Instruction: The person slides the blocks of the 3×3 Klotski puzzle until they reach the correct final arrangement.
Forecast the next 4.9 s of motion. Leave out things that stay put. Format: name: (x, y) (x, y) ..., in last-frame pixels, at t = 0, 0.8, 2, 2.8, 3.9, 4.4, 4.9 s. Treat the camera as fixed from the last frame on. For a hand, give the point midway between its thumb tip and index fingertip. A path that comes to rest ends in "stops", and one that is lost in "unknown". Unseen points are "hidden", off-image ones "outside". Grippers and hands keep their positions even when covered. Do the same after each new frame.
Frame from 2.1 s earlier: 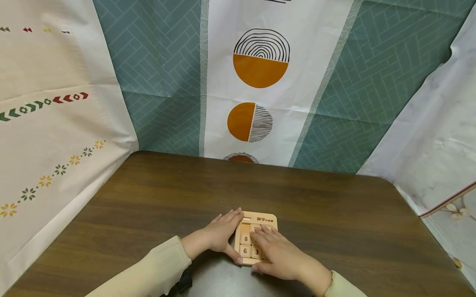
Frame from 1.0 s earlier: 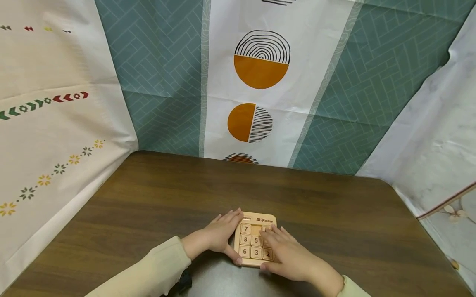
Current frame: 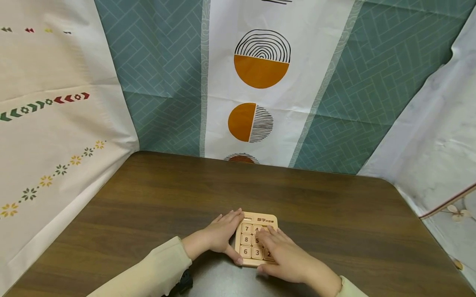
wooden number tile 2: (269, 254) (269, 254) (269, 249) (268, 241) stops
wooden number tile 5: (257, 241) (257, 241) (257, 241) (257, 241) (257, 241) (257, 252) (256, 252)
right hand: (254, 251) (262, 251) (263, 266) (255, 275) (255, 259) (255, 273) (249, 266)

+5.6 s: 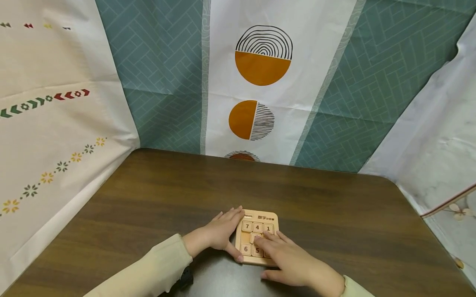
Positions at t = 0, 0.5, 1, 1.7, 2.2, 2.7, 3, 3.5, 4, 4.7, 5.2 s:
wooden number tile 7: (247, 226) (247, 226) (246, 235) stops
wooden number tile 4: (257, 228) (257, 228) (257, 228) (256, 227) (247, 226) stops
wooden number tile 1: (269, 229) (269, 229) (269, 229) (269, 229) (269, 229) (267, 228) (257, 227) stops
wooden number tile 2: (268, 240) (268, 240) (268, 240) (268, 240) (268, 240) (268, 240) (269, 240) (269, 240) (268, 229) stops
wooden number tile 3: (267, 253) (267, 253) (267, 253) (267, 253) (267, 253) (267, 253) (267, 253) (267, 253) (267, 253) (269, 247) (268, 239)
right hand: (254, 258) (250, 242) (244, 254) (251, 245) (245, 245) (261, 245) (253, 244) (263, 257) (264, 247) (265, 267) (255, 268)

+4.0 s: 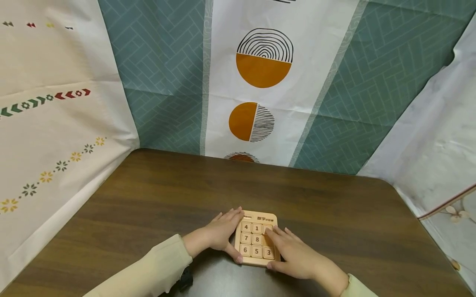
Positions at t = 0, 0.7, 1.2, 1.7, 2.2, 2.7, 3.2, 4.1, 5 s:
wooden number tile 7: (246, 238) (246, 238) (246, 238) (246, 238) (246, 238) (246, 238) (245, 239) (244, 250) (244, 250)
wooden number tile 4: (246, 227) (246, 227) (246, 227) (246, 227) (246, 227) (246, 227) (246, 227) (245, 230) (245, 238)
wooden number tile 3: (269, 252) (269, 248) (268, 241) stops
wooden number tile 5: (257, 251) (257, 251) (257, 251) (268, 252) hidden hidden hidden hidden hidden
wooden number tile 6: (245, 250) (245, 250) (245, 250) (245, 250) (245, 250) (256, 251) stops
right hand: (263, 248) (265, 268) (254, 269) (265, 271) (243, 271) (254, 271) (243, 255) (241, 247) (248, 246)

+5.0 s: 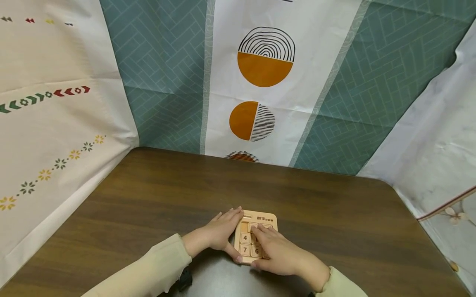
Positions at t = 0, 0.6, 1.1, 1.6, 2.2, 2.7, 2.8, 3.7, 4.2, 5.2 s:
wooden number tile 1: (256, 229) (246, 227) stops
wooden number tile 2: hidden (267, 228) (262, 229) (258, 229) stops
wooden number tile 3: (268, 240) (268, 240) (268, 240) (268, 240) (268, 240) (268, 231) stops
wooden number tile 8: (256, 239) (256, 239) (256, 239) (256, 239) (256, 239) (256, 239) (256, 239) (267, 239) stops
wooden number tile 6: (257, 252) (257, 252) (257, 252) (257, 252) (257, 252) (257, 252) (257, 252) (257, 252) (257, 245) (256, 238)
right hand: (248, 245) (252, 243) (255, 241) (253, 244) (263, 249) (264, 248) (264, 247) (265, 258) (256, 265) (255, 269)

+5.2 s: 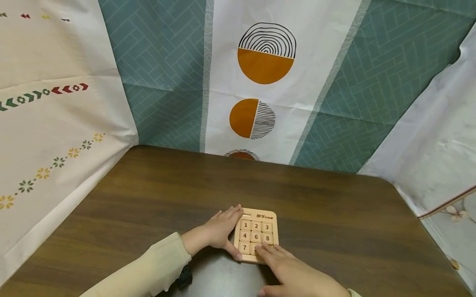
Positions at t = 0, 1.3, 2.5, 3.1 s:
wooden number tile 5: (260, 249) (256, 249) (256, 242) (256, 237)
wooden number tile 8: (268, 238) (268, 238) hidden (266, 248)
wooden number tile 6: (256, 237) (257, 237) (268, 238) (268, 238)
right hand: (255, 268) (254, 253) (255, 268) (262, 267)

